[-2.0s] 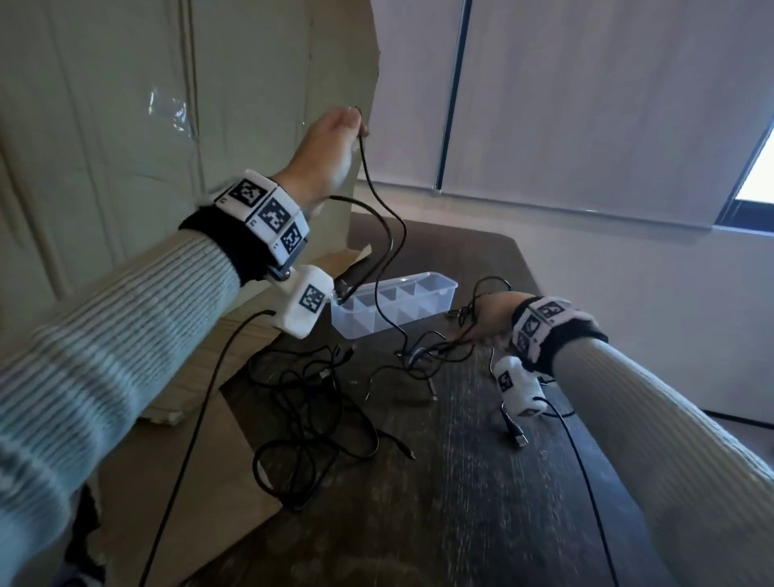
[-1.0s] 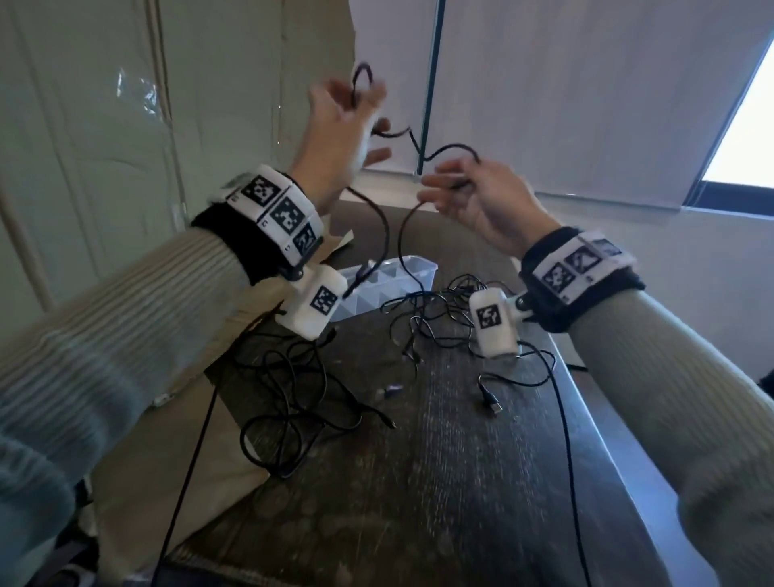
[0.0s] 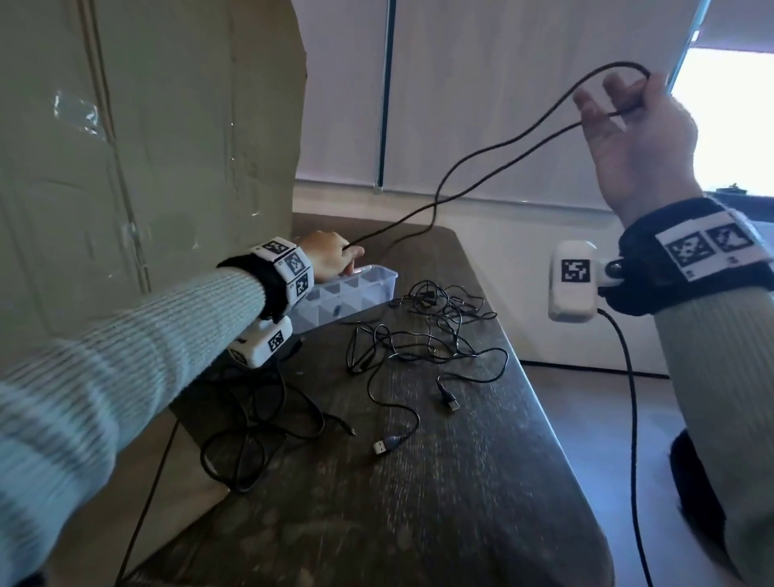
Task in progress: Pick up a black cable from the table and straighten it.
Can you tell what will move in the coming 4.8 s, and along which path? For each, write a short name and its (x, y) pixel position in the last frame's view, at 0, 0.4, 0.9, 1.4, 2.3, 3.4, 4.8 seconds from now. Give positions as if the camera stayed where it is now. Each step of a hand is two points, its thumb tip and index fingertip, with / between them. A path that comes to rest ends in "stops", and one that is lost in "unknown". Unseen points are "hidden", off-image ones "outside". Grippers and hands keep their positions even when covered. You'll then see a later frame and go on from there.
thick black cable: (256, 426) (256, 426) (256, 426) (256, 426) (253, 425) (384, 218) (507, 212)
thin black cable: (508, 151) (467, 198) (453, 166) (460, 345) hidden (449, 403) (449, 403)
black USB cable with silver plug: (377, 357) (377, 357) (405, 397) (371, 344) (349, 350) stops
left hand: (360, 243)/(346, 271) (432, 265)/(430, 267) (383, 426)/(374, 388) (368, 339)/(382, 311) (312, 279)/(313, 281) (293, 290)/(294, 302) (306, 286)/(289, 301)
right hand: (639, 75)/(620, 96) (506, 122)/(498, 140) outside (447, 274)/(453, 300) (294, 445)/(251, 367) (548, 94)/(534, 104) (594, 159)/(593, 152)

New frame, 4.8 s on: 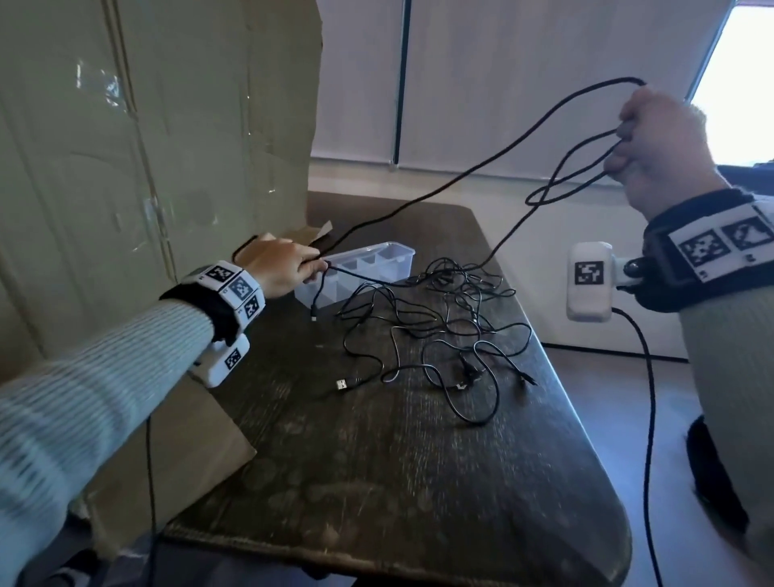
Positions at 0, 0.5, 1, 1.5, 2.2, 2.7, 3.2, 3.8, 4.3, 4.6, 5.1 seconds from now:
thick black cable: (532, 182) (549, 167) (536, 160) (429, 118) (421, 252) (410, 243) (402, 221) (468, 178) (432, 227) (462, 178) (488, 202)
left hand: (325, 260)/(309, 275) (291, 287)/(282, 300) (280, 308)/(284, 305) (404, 198)/(408, 210) (265, 220)/(282, 234) (416, 262)/(432, 245) (359, 182)/(371, 180) (388, 200)/(397, 205) (414, 213)/(412, 217) (444, 185)/(442, 199) (371, 231)/(368, 251)
right hand: (629, 122)/(630, 113) (705, 113)/(718, 92) (665, 102)/(669, 96) (470, 118)/(453, 143) (503, 177)/(492, 173) (404, 161)/(405, 147) (453, 250)/(449, 180) (512, 179)/(516, 183) (459, 204)/(457, 204) (486, 183)/(474, 197) (610, 184)/(582, 183)

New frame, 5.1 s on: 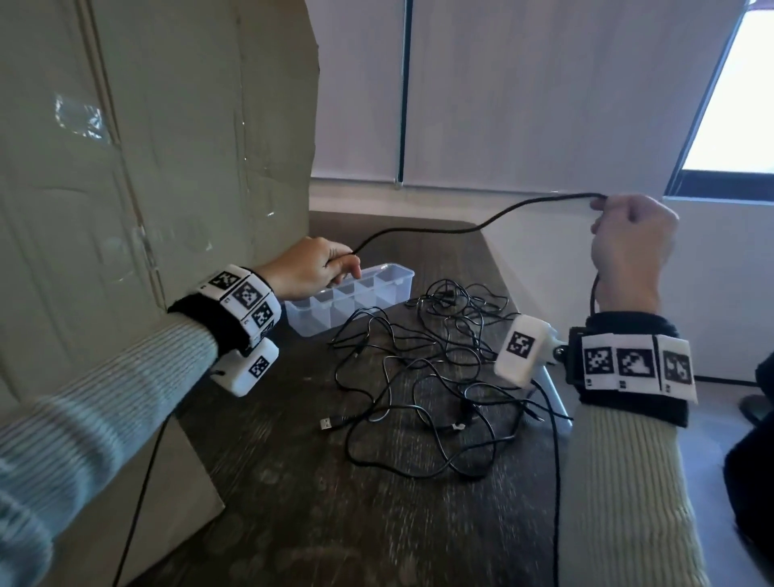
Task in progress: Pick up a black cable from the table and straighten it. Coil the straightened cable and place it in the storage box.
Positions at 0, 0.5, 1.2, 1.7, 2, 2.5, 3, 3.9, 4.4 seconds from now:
thick black cable: (481, 225) (424, 214) (457, 186) (386, 245) (426, 206) (435, 173) (361, 170) (422, 221) (348, 234)
left hand: (358, 258)/(357, 278) (411, 224)/(407, 241) (326, 165)/(333, 171) (268, 121)/(281, 134) (368, 178)/(370, 207) (393, 201)/(398, 230) (335, 134)/(382, 132) (438, 225)/(422, 254) (320, 202)/(345, 209)
right hand: (614, 204)/(583, 202) (445, 202)/(434, 218) (589, 215)/(563, 221) (488, 273)/(476, 282) (504, 194)/(491, 205) (535, 169)/(518, 178) (443, 226)/(428, 238) (450, 205)/(455, 204) (418, 256)/(405, 257)

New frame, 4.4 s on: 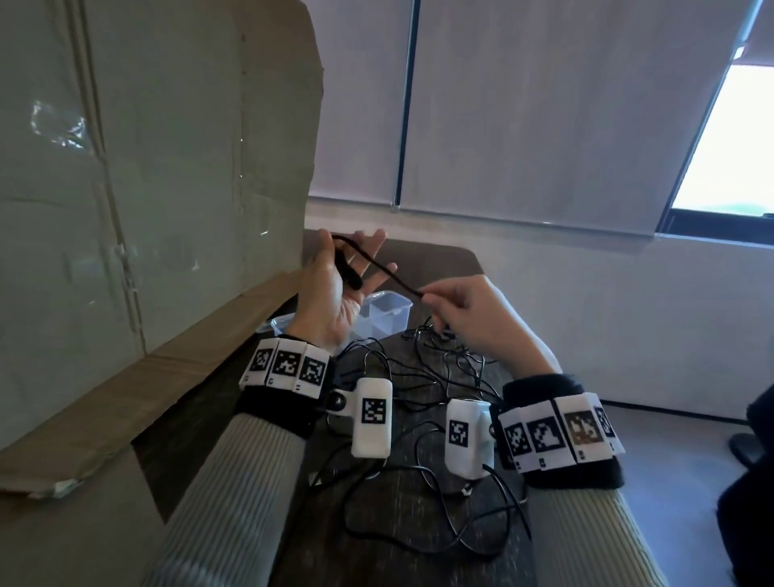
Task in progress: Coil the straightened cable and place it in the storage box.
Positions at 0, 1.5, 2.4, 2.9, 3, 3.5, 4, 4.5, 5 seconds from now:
thick black cable: (351, 266) (335, 265) (361, 276) (319, 250) (318, 255) (256, 256) (373, 321) (323, 264) (285, 237)
left hand: (322, 231)/(349, 240) (320, 220)/(340, 228) (360, 234)/(377, 259) (285, 207)/(317, 215) (289, 202)/(310, 226) (276, 230)/(279, 240) (411, 339)/(387, 347) (319, 216)/(357, 233) (257, 191)/(291, 208)
right hand: (425, 294)/(410, 294) (376, 338)/(376, 364) (433, 299)/(432, 286) (412, 298)/(402, 298) (397, 322)/(393, 323) (456, 309)/(443, 316) (497, 242)/(486, 242) (442, 264)/(434, 259) (358, 330)/(352, 339)

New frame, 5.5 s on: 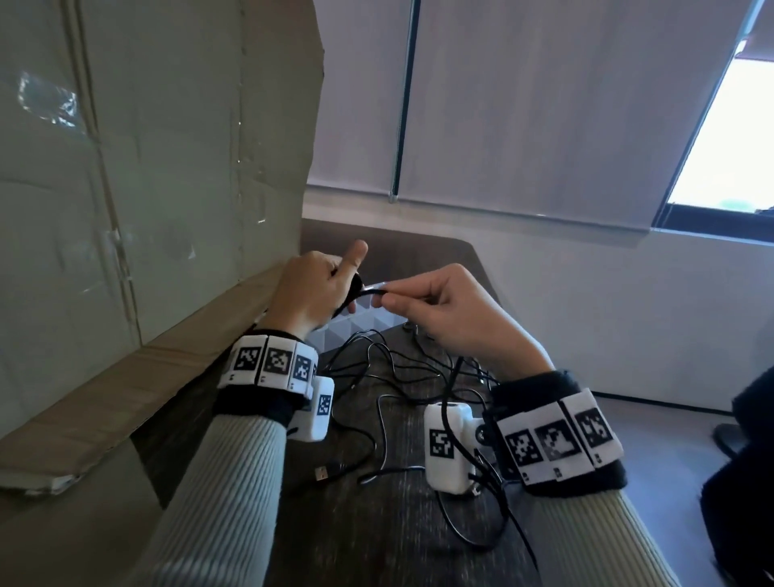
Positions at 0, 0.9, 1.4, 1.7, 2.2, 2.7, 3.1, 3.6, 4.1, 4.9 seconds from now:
thick black cable: (353, 288) (354, 261) (358, 244) (395, 295) (334, 281) (324, 242) (336, 253) (277, 206) (245, 231) (395, 271)
left hand: (367, 243)/(358, 296) (369, 212)/(398, 235) (335, 198)/(373, 229) (428, 240)/(419, 303) (371, 255)/(378, 273) (314, 194)/(338, 205) (347, 202)/(352, 221) (251, 151)/(256, 149) (192, 198)/(213, 198) (431, 283)/(439, 266)
right hand: (389, 297)/(376, 295) (416, 278)/(409, 269) (393, 316)/(378, 334) (406, 280)/(402, 280) (419, 296)/(415, 293) (385, 311)/(365, 305) (408, 261)/(407, 244) (395, 291)/(376, 310) (412, 298)/(389, 310) (471, 235)/(463, 229)

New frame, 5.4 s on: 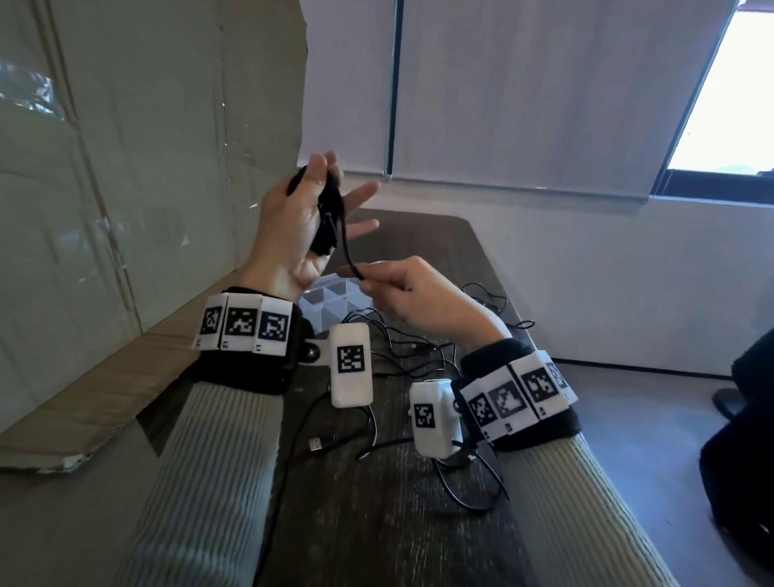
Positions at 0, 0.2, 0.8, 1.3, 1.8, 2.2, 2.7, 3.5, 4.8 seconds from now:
thick black cable: (327, 212) (307, 208) (383, 265) (310, 205) (380, 247) (403, 269) (395, 261) (398, 221) (395, 253)
left hand: (319, 158)/(344, 158) (324, 172)/(332, 166) (409, 298)/(417, 277) (310, 157)/(324, 157) (378, 187)/(410, 243) (401, 190)/(461, 215) (397, 188)/(425, 215) (382, 167)/(374, 238) (384, 189)/(364, 247)
right hand: (368, 284)/(346, 266) (363, 293)/(338, 297) (405, 232)/(398, 227) (377, 280)/(358, 266) (389, 257)/(375, 255) (412, 239)/(394, 232) (401, 252)/(383, 230) (405, 204)/(393, 204) (387, 229)/(390, 242)

